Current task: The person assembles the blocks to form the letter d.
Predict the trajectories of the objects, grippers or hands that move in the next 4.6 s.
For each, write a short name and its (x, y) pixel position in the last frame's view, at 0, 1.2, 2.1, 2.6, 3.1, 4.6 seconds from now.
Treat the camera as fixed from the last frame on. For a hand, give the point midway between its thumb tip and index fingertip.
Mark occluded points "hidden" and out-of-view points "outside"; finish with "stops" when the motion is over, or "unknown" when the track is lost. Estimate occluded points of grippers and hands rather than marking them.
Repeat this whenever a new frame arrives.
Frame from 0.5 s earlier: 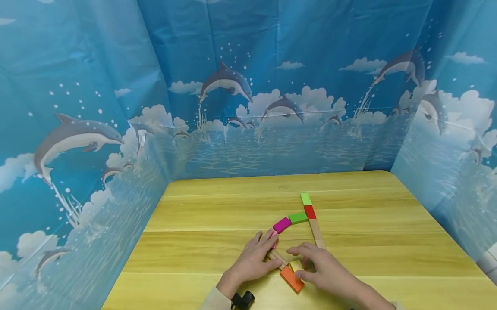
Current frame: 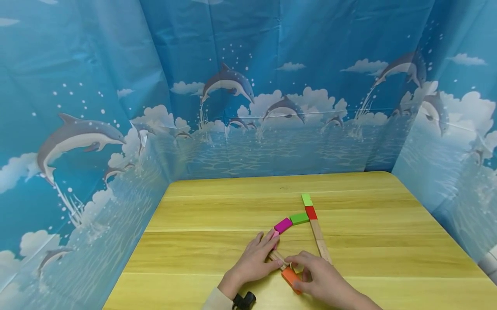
orange rectangular block: (292, 279) (295, 283) (300, 258) (300, 251) (300, 257) (302, 269)
right hand: (298, 273) (304, 280) (310, 257) (310, 250) (310, 256) (308, 269)

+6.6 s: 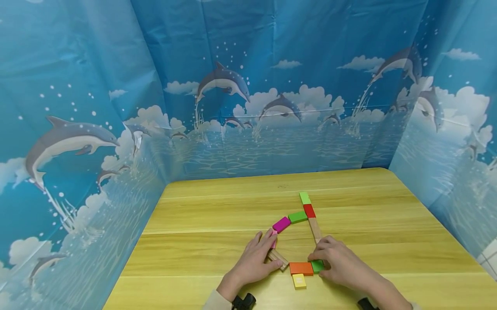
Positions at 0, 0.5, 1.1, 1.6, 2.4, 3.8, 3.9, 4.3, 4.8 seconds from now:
right hand: (324, 268) (324, 269) (324, 269) (323, 270) (321, 272) (310, 289) (311, 290) (312, 290) (312, 285)

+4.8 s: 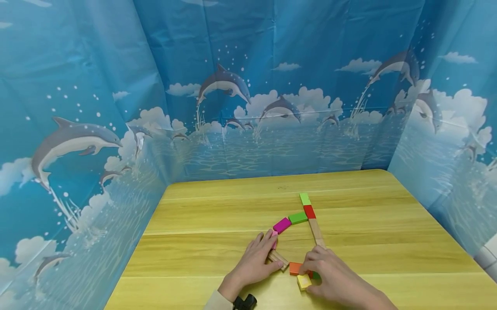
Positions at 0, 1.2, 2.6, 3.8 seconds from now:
small yellow block: (304, 282) (322, 265) (331, 270) (330, 269)
right hand: (312, 284) (331, 268) (340, 273) unknown

